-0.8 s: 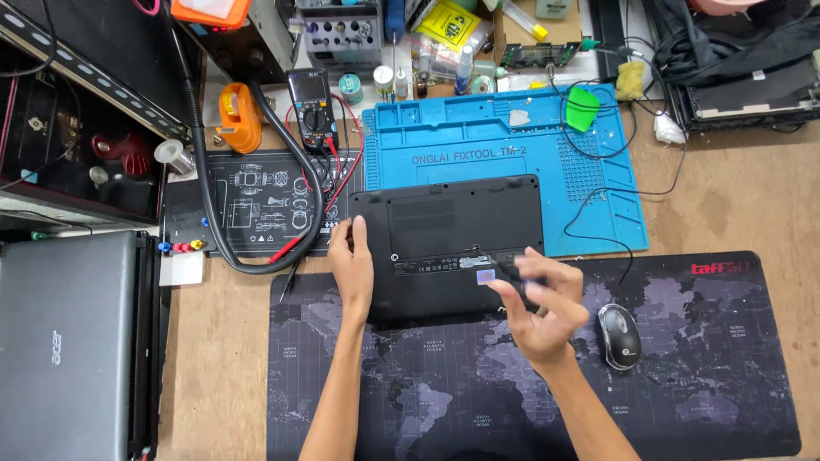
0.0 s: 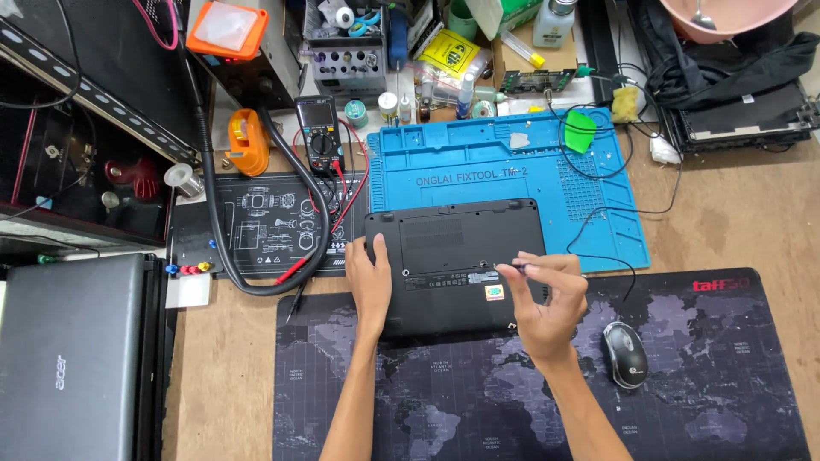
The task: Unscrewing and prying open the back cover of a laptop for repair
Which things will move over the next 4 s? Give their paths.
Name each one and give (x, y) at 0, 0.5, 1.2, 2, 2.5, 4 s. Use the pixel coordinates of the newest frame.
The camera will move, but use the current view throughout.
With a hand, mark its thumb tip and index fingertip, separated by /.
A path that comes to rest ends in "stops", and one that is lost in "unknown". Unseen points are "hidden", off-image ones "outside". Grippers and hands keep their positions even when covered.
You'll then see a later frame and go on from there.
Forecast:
left hand: (377, 237)/(376, 240) (378, 237)/(375, 241) (381, 237)/(367, 236) (373, 250)/(366, 233) (375, 251)/(365, 234) (350, 231)/(359, 226)
right hand: (505, 267)/(532, 268) (523, 265)/(538, 260) (529, 260)/(541, 257) (527, 244)/(541, 242) (528, 246)/(540, 236) (294, 73)/(281, 73)

